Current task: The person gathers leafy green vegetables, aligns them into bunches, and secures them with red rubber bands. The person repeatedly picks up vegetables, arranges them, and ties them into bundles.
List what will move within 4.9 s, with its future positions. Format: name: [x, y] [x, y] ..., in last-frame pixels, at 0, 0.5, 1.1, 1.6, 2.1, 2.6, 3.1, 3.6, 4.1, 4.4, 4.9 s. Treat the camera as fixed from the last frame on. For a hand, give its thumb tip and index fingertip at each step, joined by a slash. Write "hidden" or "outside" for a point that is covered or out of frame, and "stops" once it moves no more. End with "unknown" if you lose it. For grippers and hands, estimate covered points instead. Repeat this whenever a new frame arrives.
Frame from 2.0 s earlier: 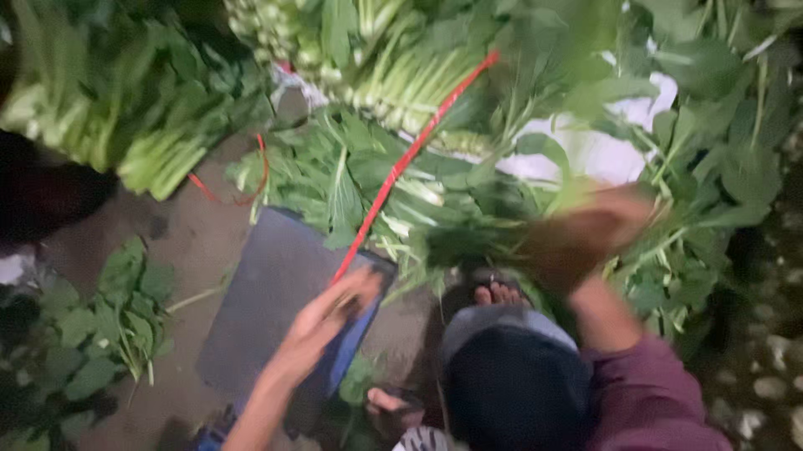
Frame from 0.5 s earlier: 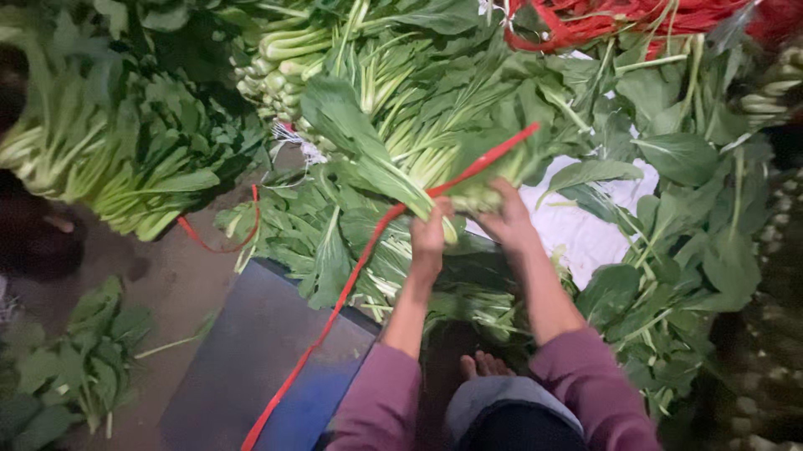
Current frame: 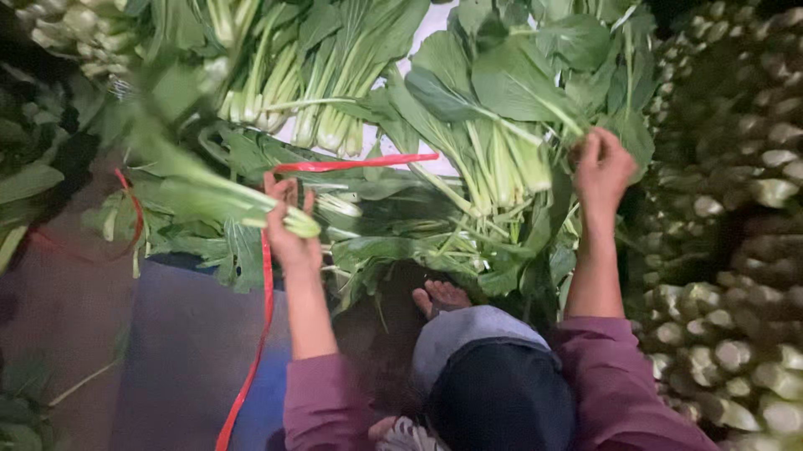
bunch of leafy greens: [213, 188] [256, 164] [295, 173] [315, 189] [341, 194] [338, 186] [331, 182] [317, 171] [301, 174] [318, 175] [284, 182]
left hand: [286, 205]/[282, 185] [326, 217]/[344, 205] [368, 213]/[372, 202] [388, 215]/[399, 214] [383, 227]/[405, 197] [359, 222]/[402, 197] [405, 223]/[417, 205] [367, 241]/[380, 204] [344, 239]/[360, 203] [387, 236]/[392, 202] [335, 255]/[350, 207]
right hand: [594, 135]/[593, 132] [533, 152]/[543, 161] [612, 136]/[665, 112] [591, 143]/[635, 123] [536, 142]/[540, 134] [570, 147]/[560, 135] [469, 201]/[475, 176] [491, 160]/[507, 132] [518, 150]/[527, 142] [494, 192]/[495, 164] [591, 149]/[605, 123]

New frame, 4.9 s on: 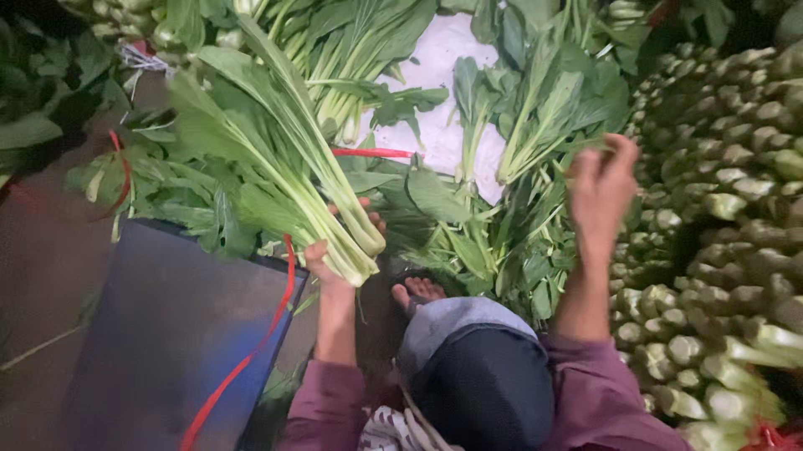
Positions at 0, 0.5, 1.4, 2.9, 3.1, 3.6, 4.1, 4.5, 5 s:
bunch of leafy greens: [282, 163] [305, 163] [299, 155] [65, 286] [57, 330] [89, 384] [122, 396] stops
left hand: [324, 238]/[343, 195] [332, 231]/[369, 189] [370, 198]/[392, 185] [163, 282]/[208, 287] [168, 327]/[188, 299] [213, 380]/[183, 400] [188, 447]/outside [214, 230]/[220, 219] [311, 95]/[298, 121]
right hand: [571, 162]/[585, 139] [584, 137]/[615, 128] [427, 171]/[420, 161] [185, 283]/[197, 270] [190, 320]/[192, 306] [225, 365]/[214, 332] [261, 225]/[254, 218] [344, 104]/[344, 113] [317, 102]/[308, 100]

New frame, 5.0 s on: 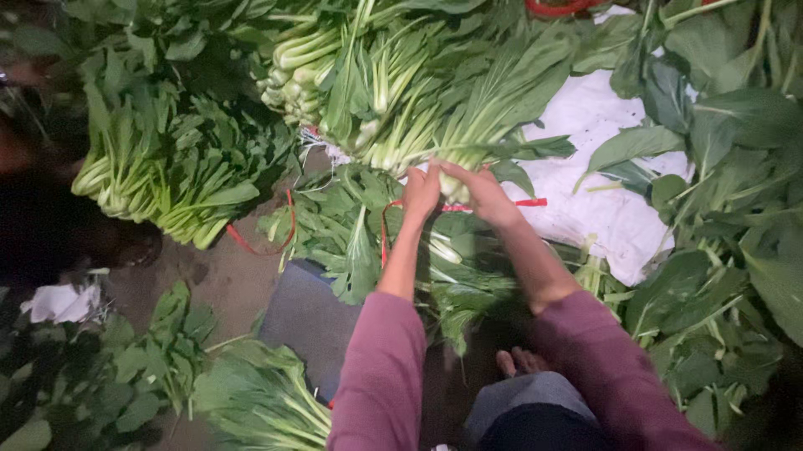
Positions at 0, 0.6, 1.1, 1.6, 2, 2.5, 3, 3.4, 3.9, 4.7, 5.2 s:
bunch of leafy greens: [489, 119] [545, 191] [551, 188] [571, 202] [578, 206] [537, 201] [517, 210] [509, 214] [498, 182] [272, 346] [282, 338]
left hand: [440, 154]/[427, 176] [494, 260]/[523, 255] [533, 264]/[526, 253] [554, 286]/[553, 280] [554, 277]/[562, 265] [554, 314]/[569, 290] [543, 312]/[560, 282] [512, 295]/[561, 278] [523, 260]/[550, 242] [358, 367]/[350, 398] [349, 379]/[346, 365]
right hand: [443, 163]/[437, 159] [558, 272]/[548, 251] [556, 272]/[544, 254] [555, 313]/[541, 285] [576, 291]/[573, 272] [550, 315]/[558, 254] [543, 308]/[555, 259] [563, 247]/[573, 227] [615, 208]/[600, 191] [292, 373]/[286, 335] [337, 313]/[325, 300]

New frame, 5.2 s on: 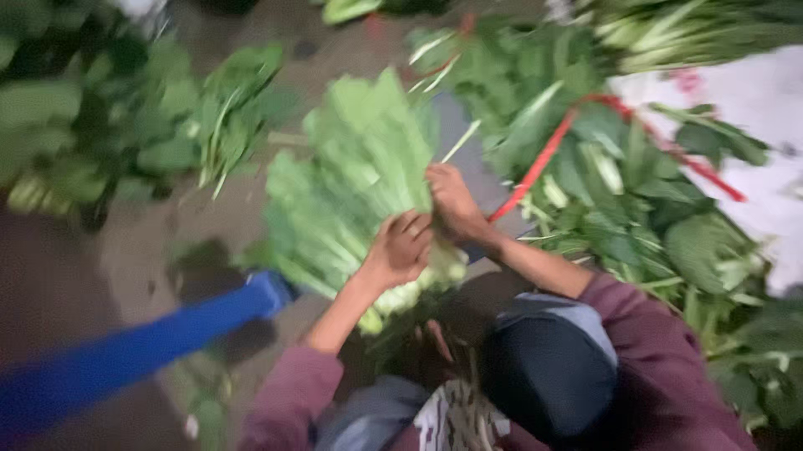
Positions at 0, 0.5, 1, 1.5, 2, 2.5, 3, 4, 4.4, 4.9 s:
bunch of leafy greens: hidden [717, 31] [717, 31] [715, 22] [741, 65] [725, 176] [689, 114] [586, 156] stops
left hand: [429, 257]/[432, 242] [434, 247]/[437, 239] [554, 33]/[552, 30] [573, 14]/[559, 35] [647, 96]/[619, 87] [646, 226]/[620, 218] [638, 215]/[633, 215] [584, 227]/[612, 214] [557, 211]/[605, 196] [591, 231]/[611, 209]
right hand: [431, 191]/[425, 172] [540, 168]/[531, 161] [662, 77]/[639, 79] [640, 33]/[611, 35] [672, 115]/[642, 108] [764, 257]/[799, 252] outside outside [722, 248]/[739, 250] outside

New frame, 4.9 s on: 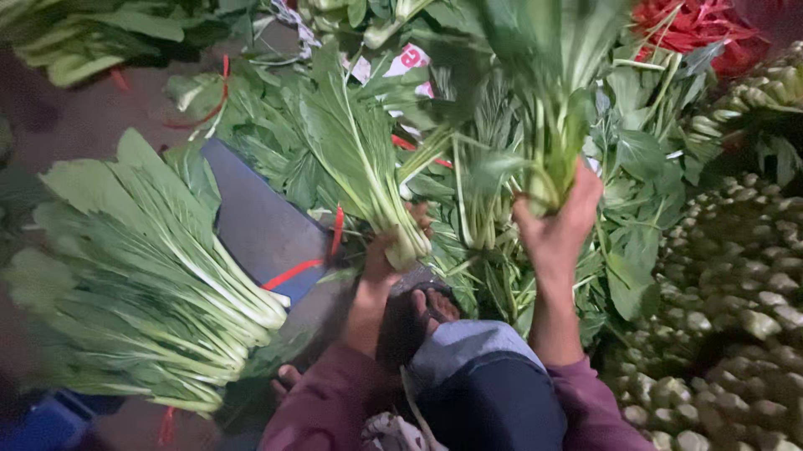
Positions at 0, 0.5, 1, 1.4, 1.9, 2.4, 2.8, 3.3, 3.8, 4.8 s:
bunch of leafy greens: [358, 169] [348, 177] [335, 184] [326, 191] [336, 191] [330, 174] [363, 172] [353, 176] [350, 196] [355, 192]
left hand: [391, 231]/[408, 206] [382, 240]/[396, 201] [362, 237]/[394, 213] [333, 252]/[376, 220] [349, 246]/[380, 216] [378, 225]/[402, 214] [391, 232]/[421, 225] [393, 255]/[402, 237] [350, 257]/[397, 233] [366, 245]/[401, 230]
right hand: [533, 197]/[574, 159] [464, 199]/[495, 165] [407, 247]/[405, 214] [397, 204]/[393, 196] [396, 175]/[407, 171] [396, 221]/[409, 211] [412, 244]/[440, 229] [406, 262]/[416, 220] [443, 175]/[442, 165] [525, 216]/[542, 183]

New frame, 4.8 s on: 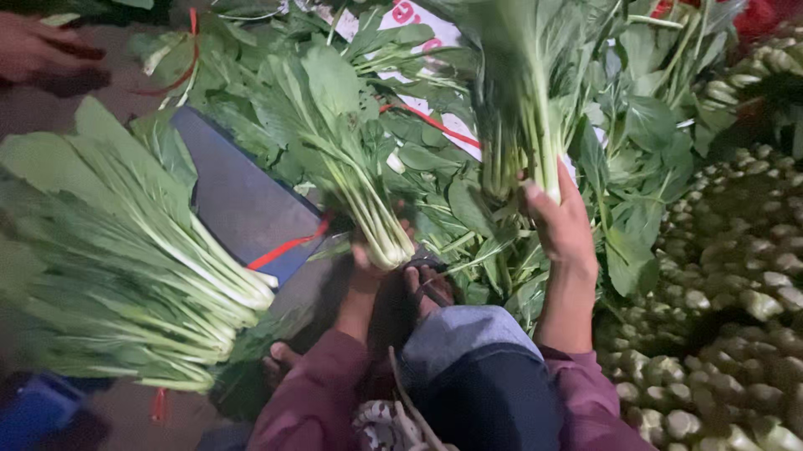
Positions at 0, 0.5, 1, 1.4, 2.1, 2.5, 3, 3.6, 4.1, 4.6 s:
bunch of leafy greens: [345, 163] [352, 165] [358, 155] [361, 147] [359, 160] [357, 157] [364, 148] [385, 130] [266, 165] [183, 213]
left hand: [358, 219]/[394, 204] [351, 248]/[391, 206] [352, 218]/[394, 197] [354, 211]/[397, 194] [357, 219]/[406, 202] [360, 216]/[399, 201] [372, 225]/[395, 195] [396, 209]/[410, 199] [284, 285]/[289, 237] [251, 270]/[252, 263]
right hand: [525, 190]/[544, 154] [445, 208]/[460, 182] [485, 171]/[523, 161] [521, 169]/[530, 141] [525, 177]/[565, 166] [525, 183]/[561, 177] [507, 191]/[501, 168] [441, 200]/[441, 173] [348, 235]/[333, 200] [273, 231]/[281, 200]

